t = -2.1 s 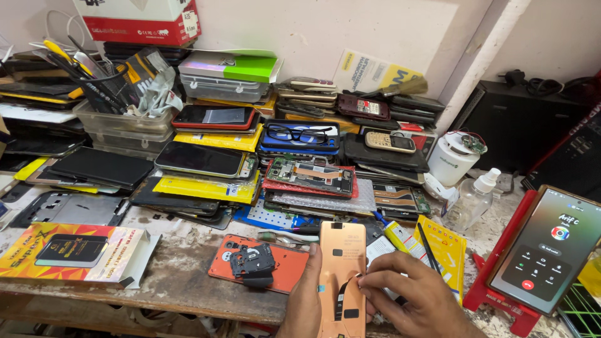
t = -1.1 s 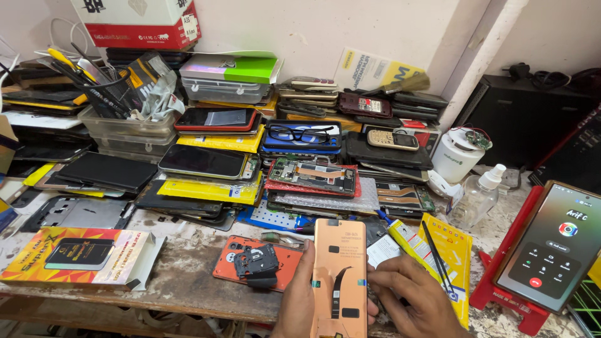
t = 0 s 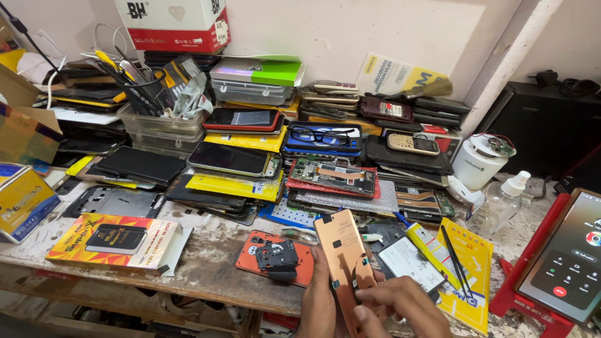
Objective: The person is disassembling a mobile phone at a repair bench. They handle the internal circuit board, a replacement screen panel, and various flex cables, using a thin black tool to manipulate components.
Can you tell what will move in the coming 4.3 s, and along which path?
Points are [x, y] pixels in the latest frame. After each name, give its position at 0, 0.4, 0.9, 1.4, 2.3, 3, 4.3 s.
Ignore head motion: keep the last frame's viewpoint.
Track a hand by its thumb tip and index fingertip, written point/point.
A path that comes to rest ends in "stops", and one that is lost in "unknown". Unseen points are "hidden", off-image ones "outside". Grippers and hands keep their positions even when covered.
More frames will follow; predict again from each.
copper-backed replacement screen panel: [347, 268] [338, 257] [328, 253] [325, 252] [327, 257] stops
clear protective film: [345, 261] [337, 253] [328, 250] [325, 250] [327, 253] stops
left hand: [311, 250]/[362, 252] [311, 259]/[352, 251] [303, 264]/[334, 239] [300, 265]/[328, 237] [299, 270]/[330, 236] [297, 275]/[328, 241] [302, 276]/[331, 242]
right hand: [362, 305]/[365, 292] [341, 307]/[343, 282] [338, 307]/[337, 285] [337, 306]/[334, 285] [340, 314]/[336, 293] [336, 312]/[339, 292] [343, 298]/[355, 306]

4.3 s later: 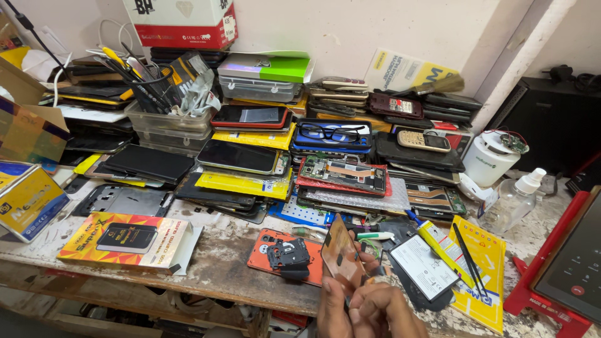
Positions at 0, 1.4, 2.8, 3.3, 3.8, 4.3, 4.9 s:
copper-backed replacement screen panel: [344, 260] [360, 269] [364, 265] [381, 275] [377, 274] [369, 270] [371, 276]
clear protective film: [343, 257] [356, 264] [361, 260] [380, 267] [389, 262] [394, 275] [403, 293]
left hand: [317, 277]/[344, 242] [326, 263]/[352, 235] [378, 299]/[373, 239] [379, 292]/[384, 252] [370, 308]/[380, 252] [353, 292]/[374, 257] [350, 289]/[377, 258]
right hand: [357, 299]/[370, 308] [394, 306]/[390, 280] [395, 278]/[386, 269] [402, 232]/[398, 214] [397, 253]/[403, 241] [418, 284]/[423, 276] [449, 295]/[459, 288]

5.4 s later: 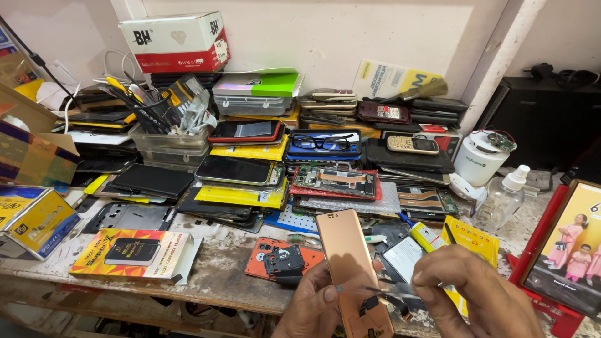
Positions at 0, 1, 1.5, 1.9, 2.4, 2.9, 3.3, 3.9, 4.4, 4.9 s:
copper-backed replacement screen panel: [353, 274] [356, 276] [358, 276] [351, 273] [359, 245] [359, 227] [347, 228] [336, 248] [320, 256] [314, 256]
clear protective film: [377, 292] [375, 285] [375, 287] [371, 287] [399, 250] [455, 227] [427, 150] [367, 156] [372, 161] [361, 164]
left hand: [333, 287]/[361, 258] [339, 294]/[360, 258] [344, 295]/[361, 257] [334, 291]/[357, 258] [341, 249]/[362, 225] [342, 225]/[364, 208] [322, 228]/[364, 207] [307, 255]/[349, 223] [293, 269]/[326, 229] [297, 264]/[323, 235]
right hand: [418, 288]/[425, 280] [404, 284]/[400, 270] [395, 273]/[393, 266] [397, 276]/[392, 264] [425, 236]/[417, 229] [527, 202]/[517, 196] [481, 134]/[502, 119] [367, 172]/[378, 147] [412, 187]/[415, 168] [377, 170]/[388, 160]

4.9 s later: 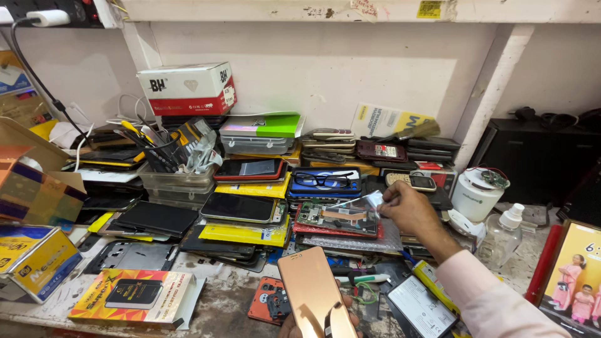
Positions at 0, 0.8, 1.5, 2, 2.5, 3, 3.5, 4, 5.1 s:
copper-backed replacement screen panel: [317, 300] [315, 300] [321, 314] [332, 328] [343, 332] [352, 328] [353, 327] [368, 330] outside
clear protective film: [362, 204] [399, 142] [404, 143] stops
left hand: [300, 310]/[326, 277] [296, 320]/[323, 279] [296, 330]/[332, 287] [309, 337]/[343, 291] outside/[356, 300] outside/[365, 306] outside/[362, 310] [333, 334]/[348, 327] outside
right hand: [377, 210]/[387, 200] [403, 160]/[413, 144] outside outside outside outside/[383, 334] outside/[380, 337] outside outside/[397, 333]

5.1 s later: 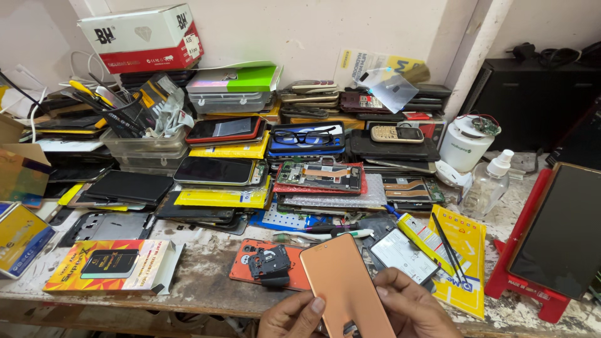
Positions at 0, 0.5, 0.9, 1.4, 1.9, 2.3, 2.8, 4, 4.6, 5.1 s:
copper-backed replacement screen panel: [347, 293] [345, 296] [341, 290] [343, 290] [346, 295] [345, 292] [353, 288] [364, 279] [373, 278] [372, 276]
left hand: [319, 301]/[328, 292] [319, 301]/[329, 293] [315, 297]/[322, 289] [318, 300]/[324, 290] [320, 303]/[328, 293] [321, 300]/[327, 291] [330, 296]/[335, 286] [332, 284]/[340, 273] [339, 301]/[345, 287] [344, 299]/[345, 297]
right hand: [384, 291]/[380, 282] [383, 298]/[369, 290] [396, 300]/[396, 286] [384, 304]/[400, 285] [384, 301]/[376, 290] [388, 305]/[377, 293] [390, 294]/[373, 293] [413, 286]/[386, 272] [410, 288]/[387, 274] [412, 291]/[392, 275]

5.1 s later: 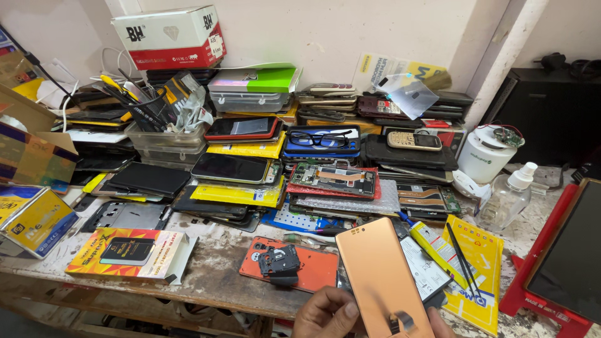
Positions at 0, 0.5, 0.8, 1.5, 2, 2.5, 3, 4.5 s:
copper-backed replacement screen panel: [382, 284] [377, 287] [393, 277] [445, 231] [459, 228] [464, 227] [464, 228] [466, 208]
phone frame with circuit board and copper flex cables: [333, 178] [333, 178] [333, 178] [333, 178] [341, 180] [339, 181] [341, 180] [337, 163]
left hand: [353, 304]/[354, 302] [346, 303]/[353, 301] [344, 305]/[346, 291] [315, 250]/[313, 232] [314, 175]/[294, 176] [318, 176]/[294, 179] [321, 197]/[304, 168] [296, 164]/[290, 158]
right hand: [422, 301]/[402, 283] [414, 298]/[397, 282] [414, 293]/[399, 277] [447, 282]/[468, 250] [464, 275]/[472, 244] [470, 275]/[476, 243] [471, 277]/[476, 245] [469, 265]/[471, 236]

